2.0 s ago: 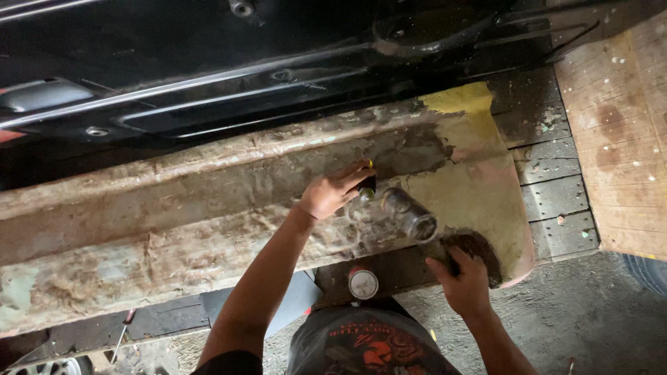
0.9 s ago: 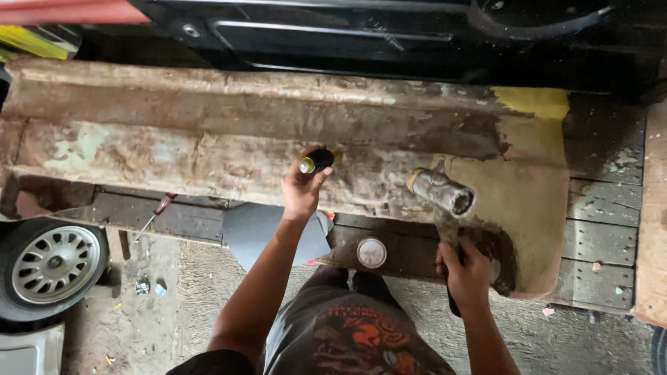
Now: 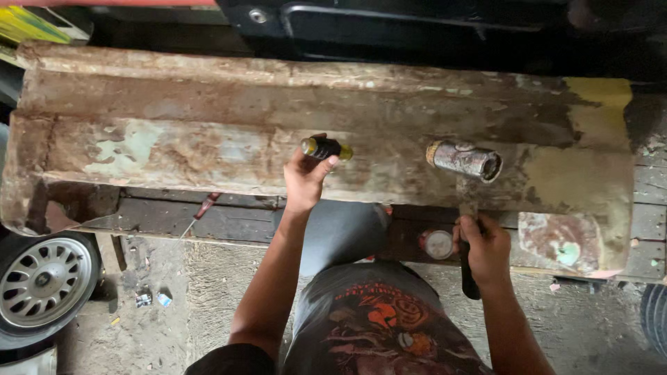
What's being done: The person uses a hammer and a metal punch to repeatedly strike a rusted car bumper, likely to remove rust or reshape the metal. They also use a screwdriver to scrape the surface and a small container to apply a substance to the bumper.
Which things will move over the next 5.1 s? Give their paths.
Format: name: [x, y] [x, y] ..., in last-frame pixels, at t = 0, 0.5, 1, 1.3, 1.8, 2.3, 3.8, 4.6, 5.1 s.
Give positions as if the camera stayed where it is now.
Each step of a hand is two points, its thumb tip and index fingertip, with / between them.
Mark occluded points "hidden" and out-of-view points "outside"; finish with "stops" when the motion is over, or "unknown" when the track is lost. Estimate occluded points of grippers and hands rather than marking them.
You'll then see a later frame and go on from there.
metal-headed hammer with black grip: [467, 194] [446, 201] [440, 206] [439, 208] [421, 219] [379, 237] [178, 193] [146, 189] [127, 194]
chisel with black and yellow handle: [325, 148] [291, 151] [286, 154] [279, 161] [263, 194] [248, 239] [61, 246] [63, 259] [10, 255]
left hand: [335, 159]/[324, 138] [296, 156]/[291, 147] [292, 160]/[291, 155] [283, 166]/[281, 159] [267, 193]/[260, 188] [260, 246]/[242, 226] [76, 244]/[49, 237] [81, 256]/[49, 253] [30, 254]/outside
right hand: [466, 219]/[459, 224] [443, 226]/[438, 231] [438, 230]/[435, 237] [438, 232]/[435, 240] [423, 242]/[418, 244] [382, 261]/[379, 253] [187, 218]/[190, 216] [156, 211]/[160, 210] [140, 215]/[145, 212]

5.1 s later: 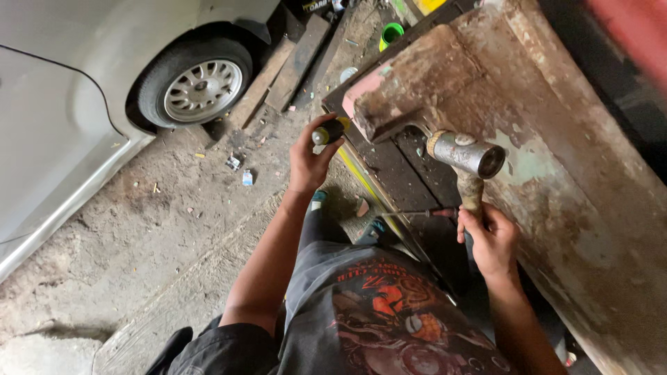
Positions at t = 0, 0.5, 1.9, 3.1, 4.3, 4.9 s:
metal-headed hammer with black grip: [469, 185] [435, 165] [393, 194] [403, 197] [419, 199] [408, 192]
chisel with black and yellow handle: [330, 130] [347, 91] [368, 121] [378, 128] [388, 122] [384, 127]
left hand: [341, 142]/[330, 118] [343, 108]/[359, 84] [352, 129]/[385, 117] [362, 126]/[396, 126] [367, 128]/[400, 115] [370, 142]/[393, 126]
right hand: [463, 213]/[462, 210] [416, 187]/[416, 184] [373, 209]/[373, 208] [377, 216]/[374, 217] [393, 220]/[382, 221] [383, 204]/[376, 209]

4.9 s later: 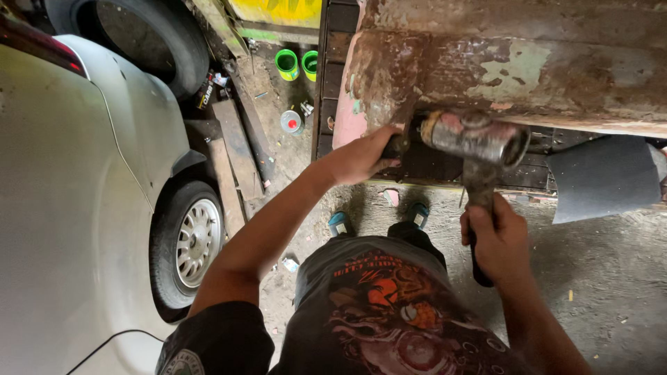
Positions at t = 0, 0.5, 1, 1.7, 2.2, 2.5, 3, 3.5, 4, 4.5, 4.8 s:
metal-headed hammer with black grip: [478, 175] [457, 167] [492, 162] [491, 162] [486, 165] [499, 168] [448, 199] [432, 193] [438, 182] [456, 174] [464, 170]
chisel with black and yellow handle: [395, 144] [390, 132] [393, 137] [395, 158] [337, 130] [342, 132] [363, 145] [362, 139] [410, 188] [404, 173] [414, 164]
left hand: [396, 164]/[400, 136] [393, 153]/[398, 119] [390, 159]/[397, 129] [393, 177]/[403, 149] [359, 135]/[342, 116] [364, 141]/[342, 119] [385, 158]/[369, 131] [384, 151]/[370, 124] [419, 202]/[414, 179] [415, 181]/[403, 164] [435, 162]/[409, 156]
right hand: [472, 202]/[465, 209] [464, 200]/[464, 211] [483, 193]/[475, 200] [490, 191]/[480, 203] [487, 191]/[473, 202] [498, 193]/[484, 204] [449, 211]/[448, 225] [430, 198]/[436, 210] [440, 194]/[448, 203] [460, 186]/[464, 184] [469, 181]/[477, 182]

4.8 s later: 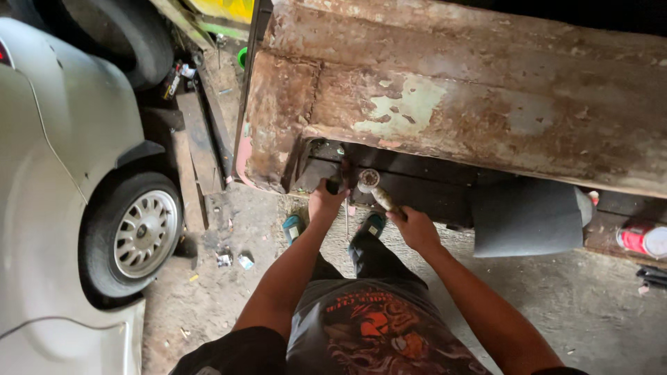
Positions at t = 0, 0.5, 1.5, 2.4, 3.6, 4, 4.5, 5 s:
metal-headed hammer with black grip: [381, 196] [400, 193] [430, 192] [428, 194] [412, 168] [393, 158] [371, 150] [374, 150]
chisel with black and yellow handle: [335, 184] [357, 166] [357, 161] [356, 176] [261, 143] [250, 126] [236, 106] [245, 91]
red-handled screwdriver: [346, 179] [359, 158] [386, 169] [372, 168] hidden hidden hidden hidden
left hand: [354, 185]/[332, 176] [365, 176]/[351, 169] [381, 167]/[390, 158] [368, 181]/[356, 163] [281, 143]/[251, 133] [266, 132]/[244, 113] [247, 116]/[231, 92] [262, 97]/[244, 73]
right hand: [382, 209]/[396, 209] [402, 207]/[415, 210] [429, 204]/[441, 208] [431, 212]/[438, 219] [413, 192]/[412, 196] [393, 185]/[392, 189] [368, 174]/[367, 181] [371, 177]/[369, 181]

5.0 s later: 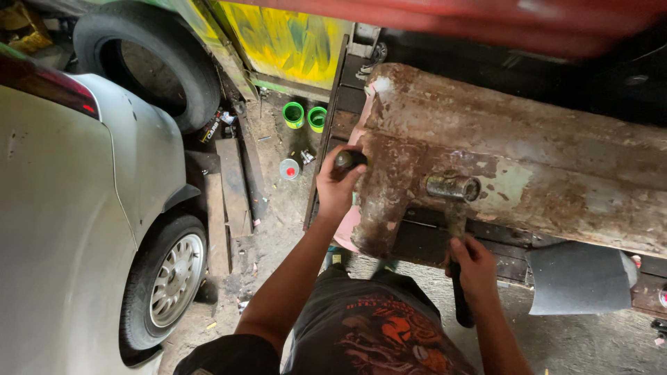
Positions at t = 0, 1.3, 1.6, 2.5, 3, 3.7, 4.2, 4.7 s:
metal-headed hammer with black grip: [455, 217] [431, 165] [430, 156] [433, 143] [411, 144] [369, 156] [373, 158] [376, 159]
chisel with black and yellow handle: [349, 162] [337, 96] [351, 83] [359, 98] [369, 106] [355, 104] [354, 109] [352, 113]
left hand: [364, 168]/[351, 148] [350, 104]/[342, 84] [362, 87]/[359, 67] [367, 110]/[365, 83] [370, 117]/[378, 92] [362, 130]/[361, 95] [365, 130]/[363, 105] [365, 126]/[363, 103]
right hand: [455, 242]/[449, 245] [427, 187]/[429, 201] [425, 181]/[422, 193] [430, 165]/[435, 174] [412, 167]/[429, 159] [377, 175]/[395, 160] [380, 179]/[399, 165] [384, 175]/[403, 161]

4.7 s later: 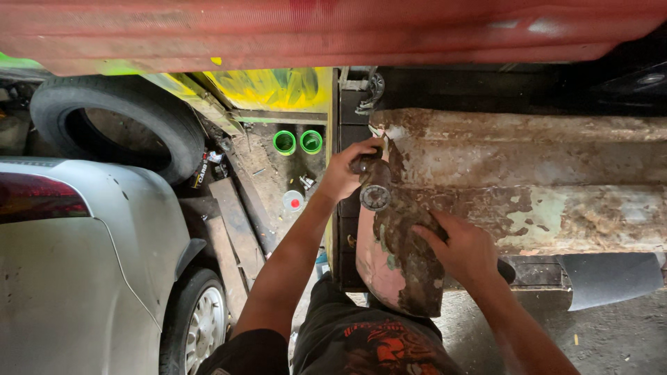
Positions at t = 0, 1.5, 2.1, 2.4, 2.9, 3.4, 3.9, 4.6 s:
metal-headed hammer with black grip: [404, 211] [408, 213] [420, 220] [431, 226] [467, 227] [467, 233] [433, 268] [423, 286]
chisel with black and yellow handle: [366, 161] [365, 161] [359, 174] [353, 184] [360, 193] [365, 201] [387, 211] [385, 225]
left hand: [382, 173]/[376, 151] [368, 175]/[373, 152] [366, 187]/[364, 166] [362, 196]/[356, 175] [370, 203]/[366, 180] [372, 213]/[377, 190] [383, 224]/[399, 200] [378, 233]/[398, 218]
right hand: [418, 230]/[433, 209] [418, 236]/[434, 217] [430, 245]/[447, 227] [437, 250]/[455, 232] [469, 257]/[470, 252] [469, 262]/[470, 255] [441, 294]/[454, 269] [442, 311]/[455, 288]

